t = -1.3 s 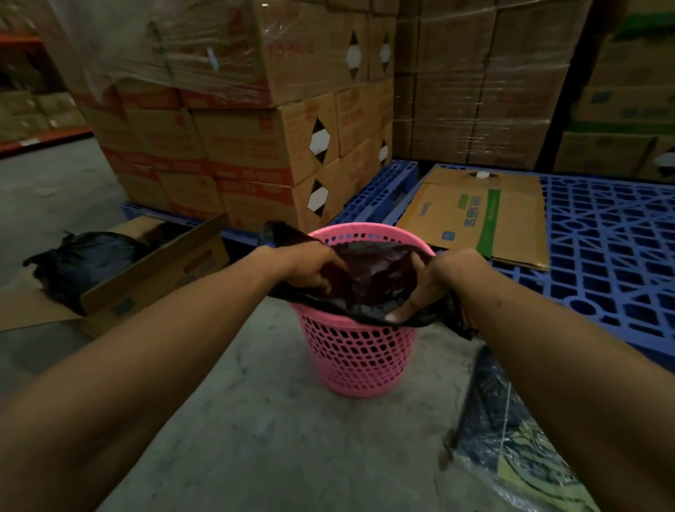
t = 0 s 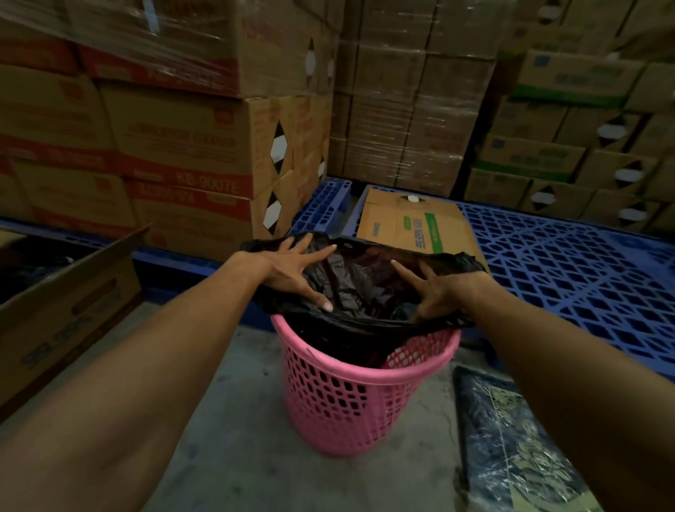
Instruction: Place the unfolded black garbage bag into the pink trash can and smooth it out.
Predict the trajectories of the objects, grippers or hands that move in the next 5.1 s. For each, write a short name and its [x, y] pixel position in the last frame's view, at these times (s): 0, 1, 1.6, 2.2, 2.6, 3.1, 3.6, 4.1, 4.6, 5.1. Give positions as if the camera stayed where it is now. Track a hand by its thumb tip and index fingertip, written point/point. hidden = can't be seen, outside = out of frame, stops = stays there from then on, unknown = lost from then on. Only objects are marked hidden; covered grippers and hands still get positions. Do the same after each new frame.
black garbage bag: [361, 296] [359, 298] [366, 301] [369, 302] [380, 305] [380, 319] [379, 322] [369, 322] [366, 327] [357, 318]
left hand: [328, 306]/[334, 245] [324, 296]/[316, 246] [324, 289]/[309, 255] [316, 296]/[286, 262] [346, 330]/[347, 294] [320, 373]/[322, 359] [309, 395]/[308, 385] [307, 398]/[310, 393] [313, 294]/[306, 315] [328, 327]/[316, 307]
right hand: [404, 324]/[390, 262] [403, 300]/[404, 256] [435, 281]/[431, 289] [448, 298]/[448, 290] [436, 319]/[424, 291] [433, 381]/[434, 365] [434, 397]/[437, 388] [430, 395]/[427, 387] [458, 323]/[443, 334] [387, 333]/[382, 309]

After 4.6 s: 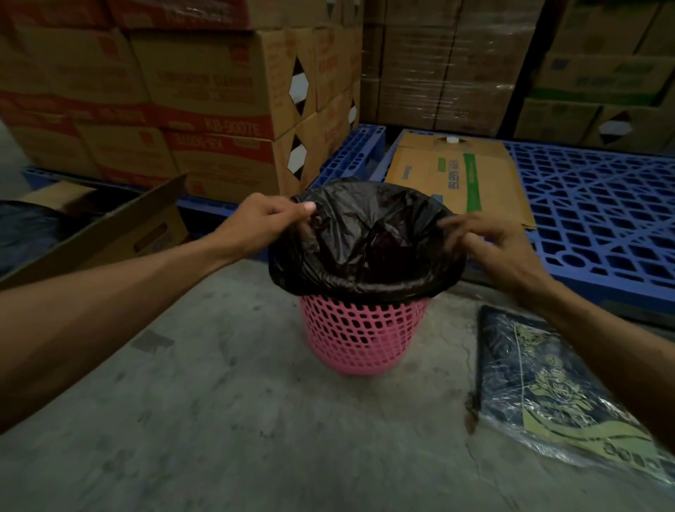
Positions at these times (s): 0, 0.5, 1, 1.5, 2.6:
black garbage bag: [367, 243] [368, 244] [371, 261] [373, 263] [376, 267]
left hand: [313, 210]/[311, 234] [337, 250]/[330, 237] [329, 219]/[334, 216] [358, 239]/[365, 243] [361, 263]/[358, 250]
right hand: [461, 239]/[445, 251] [395, 256]/[395, 238] [395, 230]/[388, 224] [388, 260]/[397, 270] [394, 249]/[401, 235]

